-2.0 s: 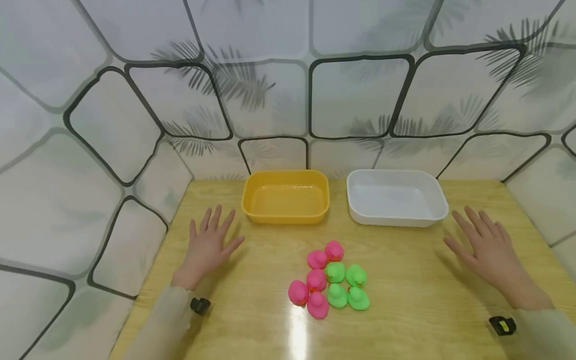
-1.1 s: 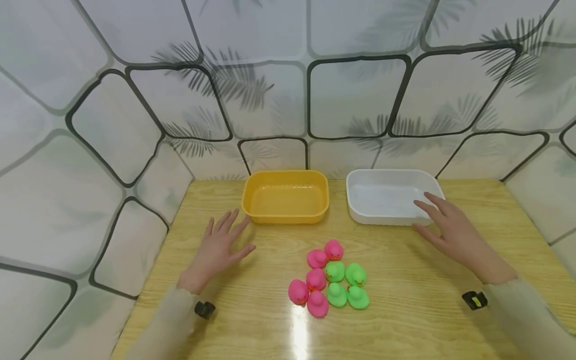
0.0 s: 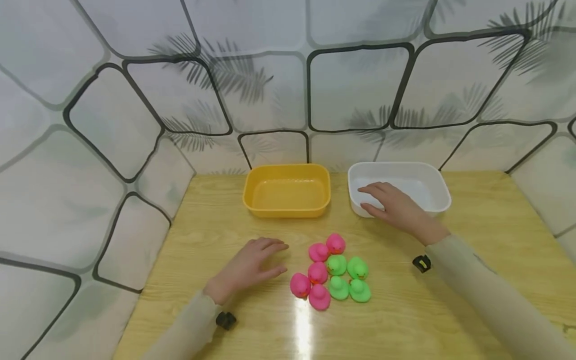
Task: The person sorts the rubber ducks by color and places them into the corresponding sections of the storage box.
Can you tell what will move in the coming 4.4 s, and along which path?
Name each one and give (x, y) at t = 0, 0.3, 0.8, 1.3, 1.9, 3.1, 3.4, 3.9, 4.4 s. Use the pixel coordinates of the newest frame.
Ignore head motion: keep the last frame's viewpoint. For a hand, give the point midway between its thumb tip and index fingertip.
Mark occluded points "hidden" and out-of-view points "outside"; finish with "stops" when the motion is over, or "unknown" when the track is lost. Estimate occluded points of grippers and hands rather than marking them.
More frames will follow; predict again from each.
pink rubber duck: (301, 285) (301, 285) (301, 285) (301, 285) (301, 287) (290, 271) (287, 263) (280, 249) (276, 231)
left hand: (287, 258) (295, 268) (301, 280) (303, 285) (304, 287) (293, 272) (288, 263) (282, 251) (276, 232)
right hand: (360, 199) (349, 196) (335, 193) (328, 191) stops

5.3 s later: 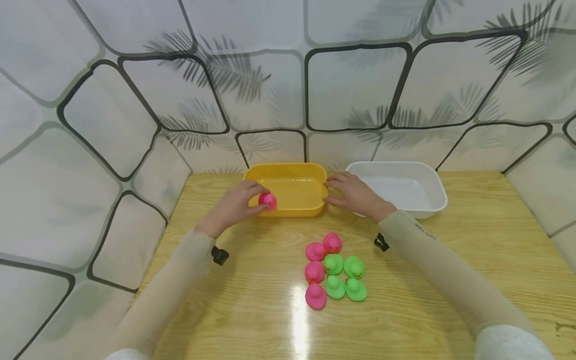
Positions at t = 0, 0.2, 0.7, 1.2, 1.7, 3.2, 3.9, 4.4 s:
pink rubber duck: (267, 202) (268, 198) (269, 190) (267, 188) (271, 193) (280, 205) stops
left hand: (268, 202) (268, 199) (271, 191) (268, 187) (270, 189) (286, 216) (293, 239) (298, 255)

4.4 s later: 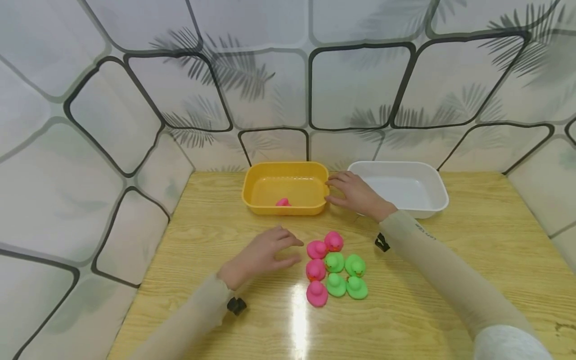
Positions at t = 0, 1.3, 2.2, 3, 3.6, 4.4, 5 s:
pink rubber duck: (317, 293) (319, 296) (320, 298) (320, 298) (320, 303) (314, 291) (308, 270)
left hand: (300, 253) (313, 282) (314, 289) (318, 293) (319, 298) (313, 286) (306, 266)

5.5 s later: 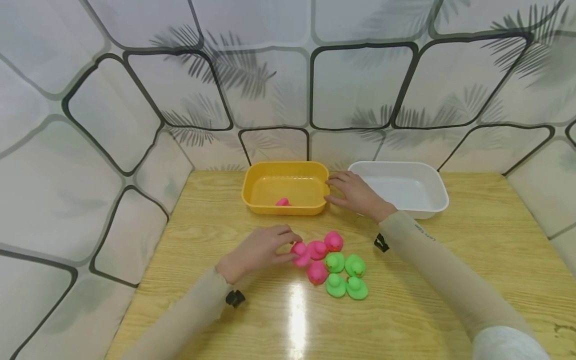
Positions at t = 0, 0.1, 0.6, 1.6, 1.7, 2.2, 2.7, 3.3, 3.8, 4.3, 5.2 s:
pink rubber duck: (301, 254) (301, 252) (297, 236) (289, 210) (288, 207) (286, 197) (282, 193) (288, 182) stops
left hand: (300, 251) (299, 249) (296, 233) (288, 208) (287, 205) (285, 196) (282, 191) (281, 193) (286, 202) (289, 212) (302, 238)

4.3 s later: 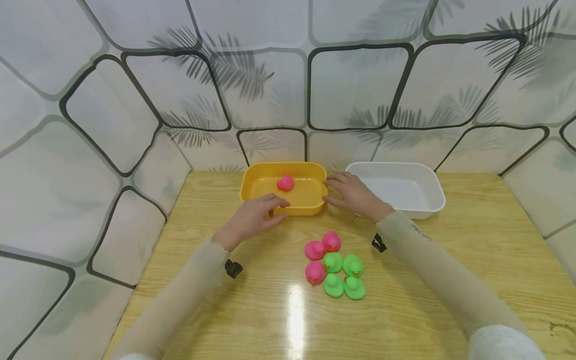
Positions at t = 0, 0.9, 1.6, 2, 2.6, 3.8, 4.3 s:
left hand: (288, 212) (300, 238) (305, 249) (308, 255) (312, 266) (316, 277) (317, 276)

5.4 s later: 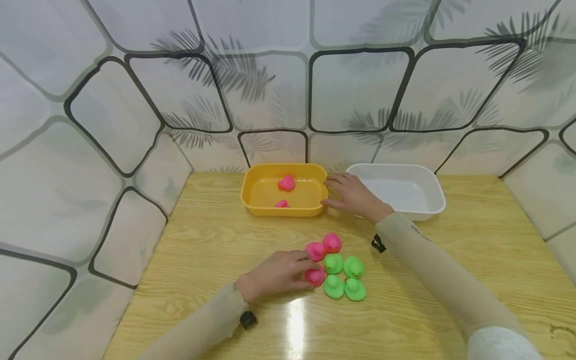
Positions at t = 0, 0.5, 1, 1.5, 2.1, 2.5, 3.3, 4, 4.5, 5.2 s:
pink rubber duck: (315, 276) (314, 277) (307, 273) (302, 263) (296, 249) (294, 242) (292, 227) (291, 214) (287, 201) (269, 188)
left hand: (317, 279) (316, 280) (309, 277) (303, 266) (296, 252) (294, 245) (293, 230) (292, 214) (288, 202) (271, 191)

